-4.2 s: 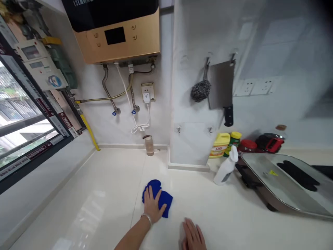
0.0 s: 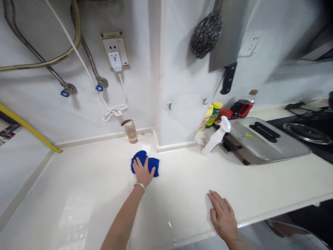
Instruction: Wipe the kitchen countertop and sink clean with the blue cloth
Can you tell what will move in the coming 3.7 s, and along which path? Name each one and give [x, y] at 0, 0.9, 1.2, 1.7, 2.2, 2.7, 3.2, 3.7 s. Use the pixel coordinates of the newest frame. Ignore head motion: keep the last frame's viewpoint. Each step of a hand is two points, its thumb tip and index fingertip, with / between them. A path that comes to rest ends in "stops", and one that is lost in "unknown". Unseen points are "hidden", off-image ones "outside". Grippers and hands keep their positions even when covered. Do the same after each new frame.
blue cloth: [145, 164] [136, 229] [80, 234] [80, 209] [127, 163] [165, 187] [113, 249] outside
left hand: [153, 168]/[146, 158] [140, 239]/[141, 221] [90, 236]/[84, 223] [93, 203]/[80, 200] [136, 164]/[127, 157] [174, 196]/[170, 181] outside/[119, 236] outside

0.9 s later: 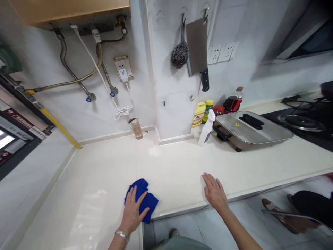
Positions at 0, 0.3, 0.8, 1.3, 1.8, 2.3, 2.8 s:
blue cloth: [142, 199] [100, 204] [99, 186] [134, 154] [165, 170] [125, 212] [99, 223]
left hand: [145, 207]/[145, 193] [107, 205]/[102, 196] [108, 183]/[98, 180] [141, 154]/[134, 150] [172, 177]/[169, 165] [129, 219]/[129, 204] [108, 222]/[101, 213]

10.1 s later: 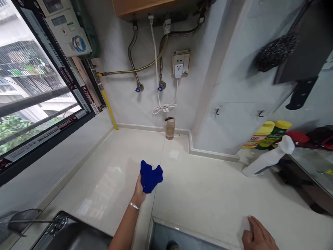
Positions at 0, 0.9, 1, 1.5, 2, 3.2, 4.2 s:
blue cloth: [151, 177] [177, 193] [179, 194] [192, 190] [187, 177] [182, 193] [200, 161]
left hand: [144, 175]/[151, 173] [152, 182]/[169, 184] [151, 183]/[168, 186] [165, 182]/[170, 186] [162, 168]/[165, 171] [160, 204]/[166, 204] [179, 144]/[177, 143]
right hand: [248, 233]/[249, 217] [199, 197]/[196, 190] [201, 196]/[199, 186] [218, 183]/[215, 184] [217, 175]/[216, 174] [206, 221]/[199, 212] [233, 153]/[223, 149]

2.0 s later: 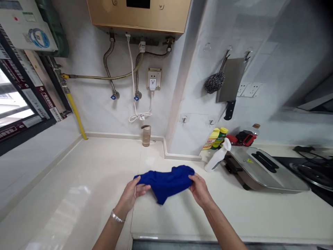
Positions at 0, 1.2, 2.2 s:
blue cloth: [164, 183] [160, 201] [175, 165]
left hand: [141, 177]/[143, 181] [139, 219]/[145, 218] [156, 152]/[154, 150]
right hand: [188, 176]/[187, 176] [182, 223]/[176, 216] [198, 155]/[190, 153]

